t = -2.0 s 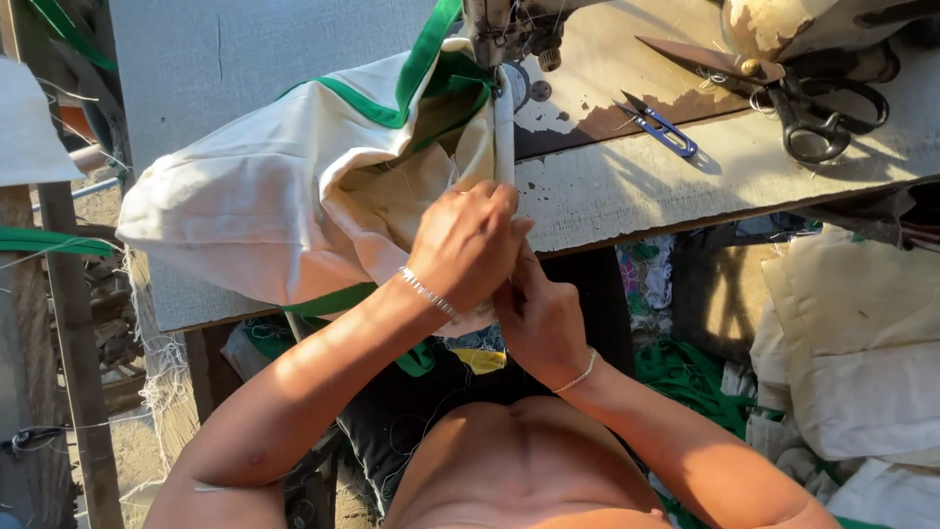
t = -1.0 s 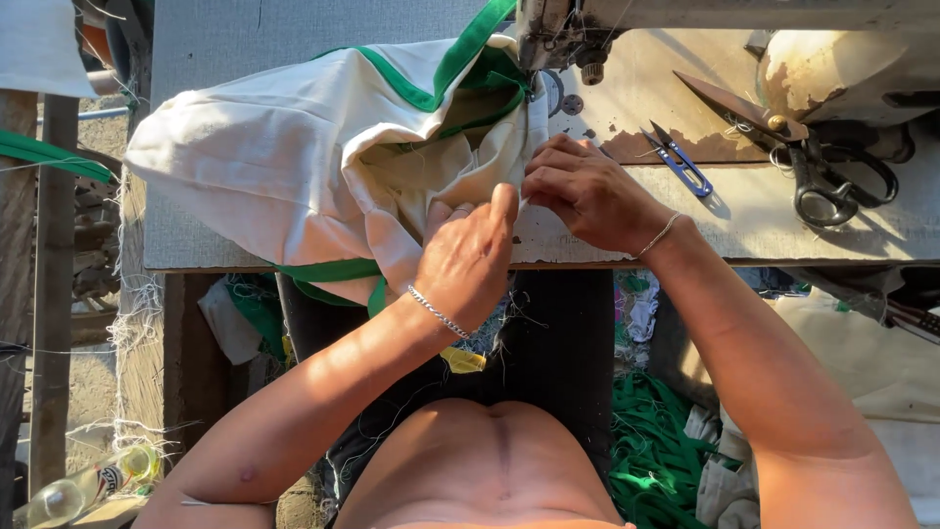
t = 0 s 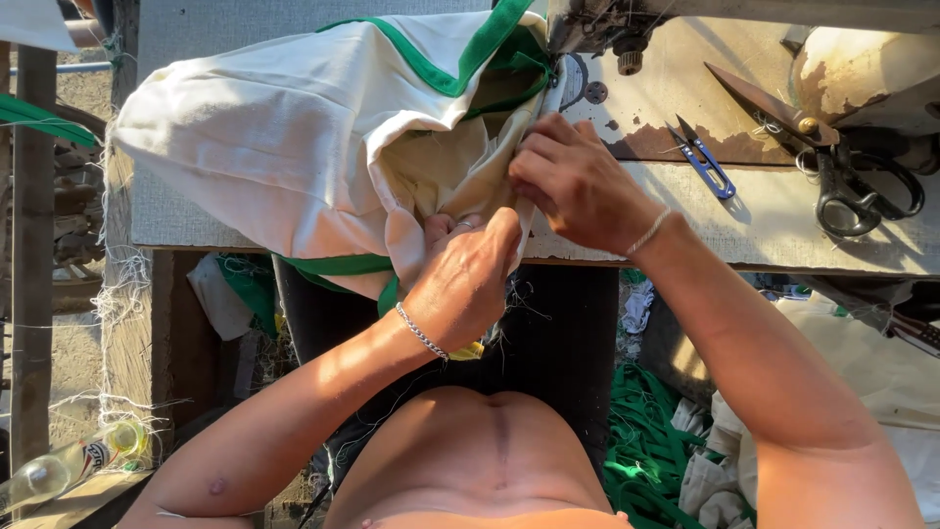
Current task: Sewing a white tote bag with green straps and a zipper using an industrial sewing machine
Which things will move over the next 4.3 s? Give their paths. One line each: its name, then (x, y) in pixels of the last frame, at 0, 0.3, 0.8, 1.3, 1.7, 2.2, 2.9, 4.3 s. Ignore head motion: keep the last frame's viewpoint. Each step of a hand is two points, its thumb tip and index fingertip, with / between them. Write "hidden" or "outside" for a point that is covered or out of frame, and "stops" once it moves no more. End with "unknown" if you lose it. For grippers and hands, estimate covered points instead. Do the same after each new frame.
white tote bag with green straps: (357, 144) (357, 153) (376, 136) (363, 140) (364, 138) (360, 139) (351, 152) (349, 139)
left hand: (510, 252)/(509, 248) (518, 252)/(517, 243) (530, 219)/(534, 200) (516, 225)/(550, 187) (523, 230)/(541, 198) (526, 233)/(535, 209) (548, 194)/(524, 166) (541, 229)/(539, 216)
right hand: (507, 188)/(515, 186) (516, 244)/(522, 232) (534, 239)/(523, 231) (530, 240)/(522, 230) (536, 246)/(531, 238) (525, 253)/(515, 232) (556, 156)/(557, 147) (561, 123)/(559, 123)

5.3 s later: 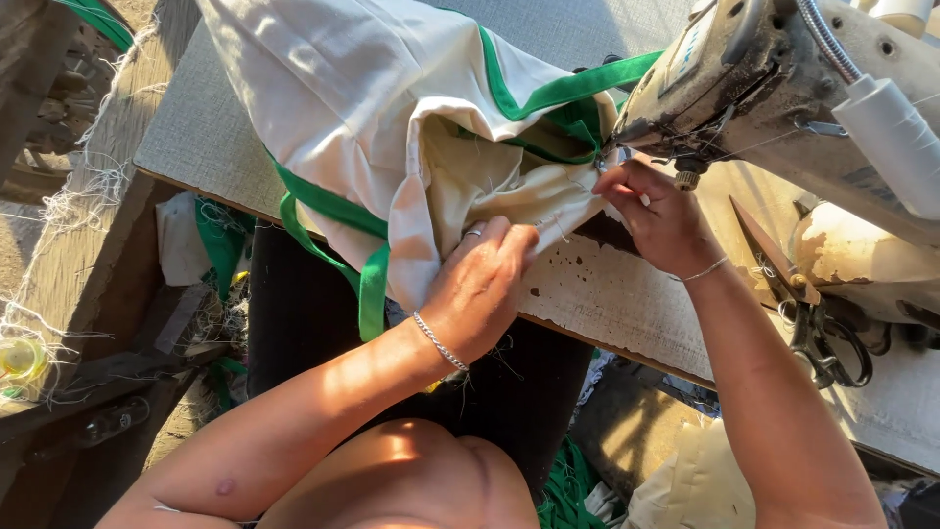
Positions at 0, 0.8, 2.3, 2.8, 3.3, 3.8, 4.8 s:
white tote bag with green straps: (408, 140) (416, 125) (420, 129) (443, 167) (452, 166) (448, 171) (434, 171)
left hand: (531, 255)/(529, 251) (520, 246)/(521, 246) (518, 299)/(507, 310) (546, 278)/(565, 256) (543, 294)/(569, 264) (574, 293)/(586, 256) (553, 283)/(591, 242)
right hand: (605, 188)/(597, 188) (581, 223)/(584, 207) (526, 275)/(523, 274) (547, 318)/(541, 289) (553, 319)/(552, 291) (546, 327)/(544, 295) (553, 330)/(546, 297)

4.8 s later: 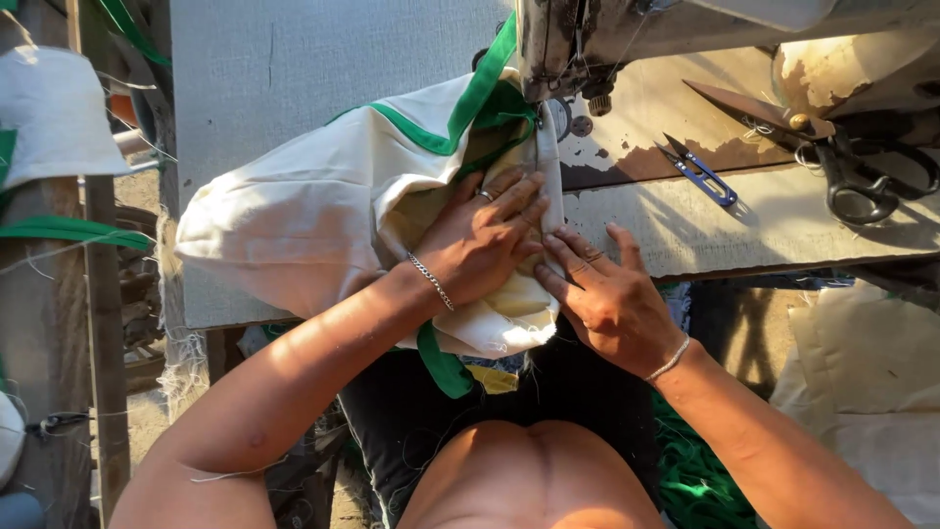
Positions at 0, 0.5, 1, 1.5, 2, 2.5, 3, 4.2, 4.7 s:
white tote bag with green straps: (385, 213) (397, 196) (396, 181) (385, 171) (391, 166) (384, 153) (379, 125) (360, 120) (414, 268)
left hand: (542, 249)/(558, 195) (539, 228)/(554, 179) (536, 210)/(550, 165) (518, 223)/(533, 191) (521, 231)/(537, 194) (519, 203)/(536, 167) (510, 176)/(519, 144) (278, 83)/(228, 22) (471, 453)/(485, 398)
right hand: (555, 292)/(532, 267) (556, 281)/(535, 252) (549, 256)/(536, 229) (539, 247)/(529, 228) (545, 255)/(536, 229) (539, 229)/(534, 208) (532, 197)/(529, 178) (529, 177)/(540, 165) (514, 350)/(486, 340)

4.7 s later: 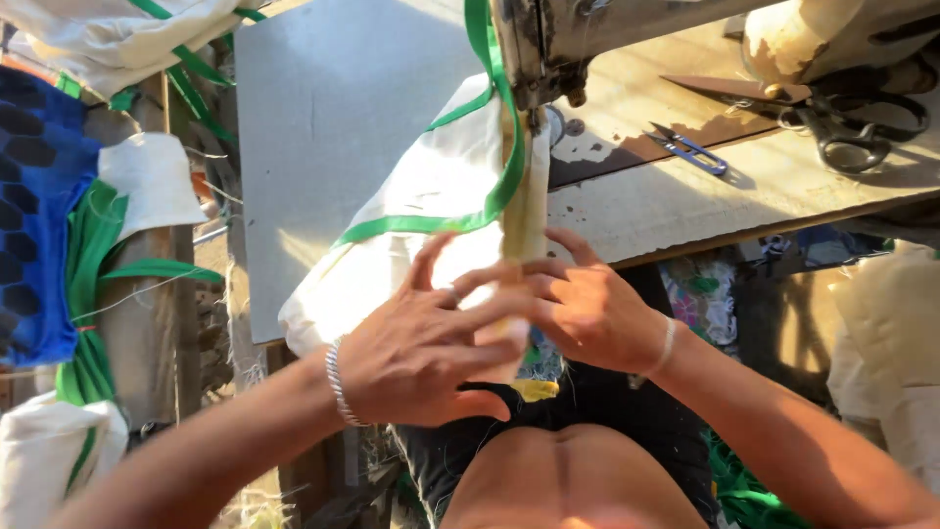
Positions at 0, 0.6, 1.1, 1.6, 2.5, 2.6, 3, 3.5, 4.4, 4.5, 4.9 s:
white tote bag with green straps: (433, 242) (412, 225) (392, 245) (397, 255) (418, 251) (419, 251) (430, 248) (441, 245) (420, 233) (428, 245) (434, 248)
left hand: (499, 406)/(503, 345) (398, 349)/(419, 289) (390, 377)/(377, 391) (436, 393)/(413, 398) (481, 248)/(480, 209) (491, 248)/(498, 242) (510, 295)/(519, 283) (500, 371)/(518, 349) (817, 286)/(807, 185) (770, 303)/(768, 235) (559, 403)/(556, 395)
right hand: (525, 304)/(500, 300) (479, 320)/(473, 317) (473, 290)/(464, 260) (500, 301)/(491, 285) (507, 330)/(492, 313) (515, 327)/(494, 314) (536, 339)/(510, 322) (539, 315)/(519, 303) (496, 320)/(486, 305) (532, 340)/(508, 310) (542, 348)/(517, 319)

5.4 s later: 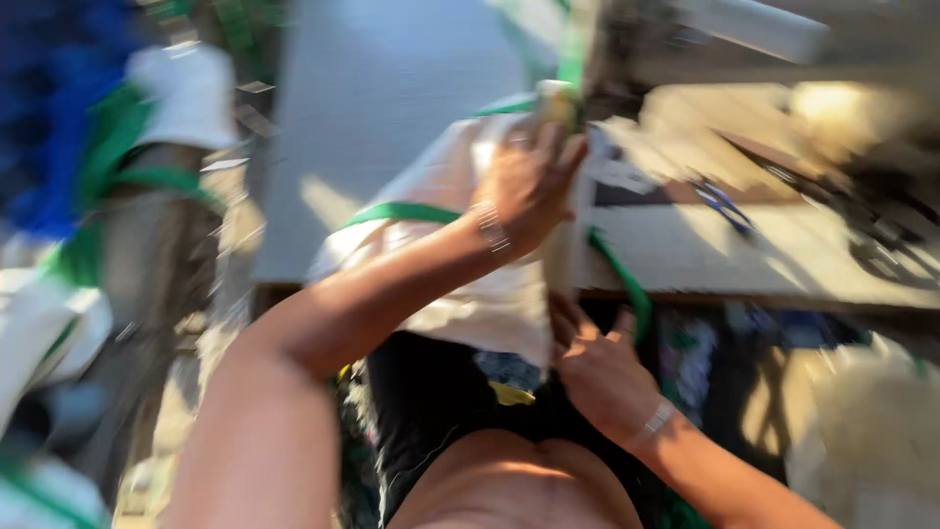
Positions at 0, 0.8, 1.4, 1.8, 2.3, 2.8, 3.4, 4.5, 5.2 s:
white tote bag with green straps: (463, 235) (475, 229) (470, 256) (469, 254) (474, 258) (469, 263) (470, 257) (469, 263) (476, 267)
left hand: (571, 211)/(583, 144) (515, 117)/(512, 119) (498, 200)/(518, 193) (529, 295)/(558, 237) (548, 253)/(576, 227) (575, 245)/(585, 190) (654, 233)/(650, 235) (567, 272)/(585, 205) (575, 279)/(598, 209)
right hand: (558, 367)/(530, 324) (555, 350)/(530, 316) (561, 352)/(534, 320) (562, 352)/(540, 324) (559, 347)/(539, 320) (573, 349)/(545, 320) (566, 352)/(533, 327) (562, 354)/(548, 332) (583, 353)/(569, 338)

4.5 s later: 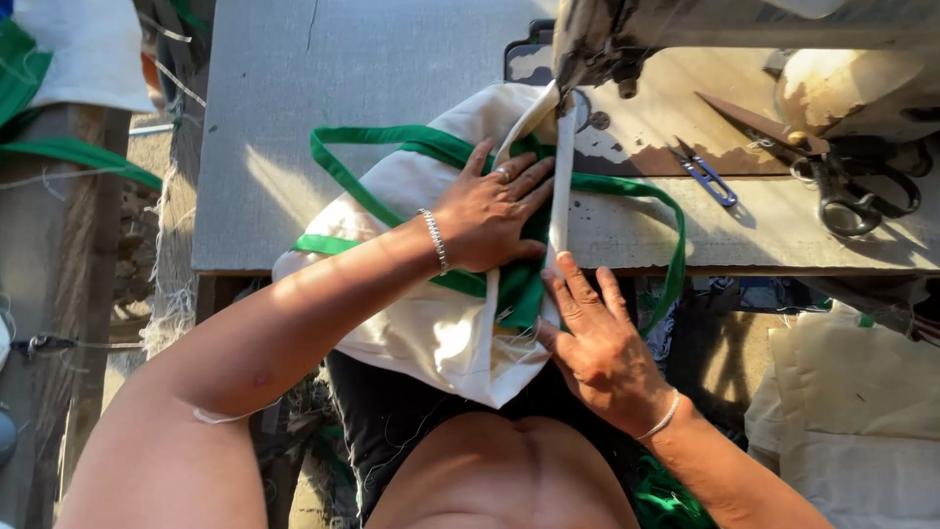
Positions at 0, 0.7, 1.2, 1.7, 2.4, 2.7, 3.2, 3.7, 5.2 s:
white tote bag with green straps: (438, 250) (445, 253) (445, 252) (448, 249) (447, 243) (449, 241) (452, 241) (460, 244) (468, 208)
left hand: (541, 254)/(558, 182) (550, 261)/(573, 186) (548, 263)/(552, 199) (554, 293)/(565, 204) (546, 239)/(561, 192) (542, 240)/(558, 193) (542, 237)/(560, 192) (554, 242)/(568, 188) (557, 196)/(562, 162)
right hand: (541, 344)/(525, 321) (562, 342)/(546, 327) (554, 343)/(540, 327) (552, 337)/(539, 325) (552, 343)/(542, 330) (557, 343)/(545, 334) (556, 342)/(544, 333) (569, 340)/(557, 335) (580, 292)/(563, 283)

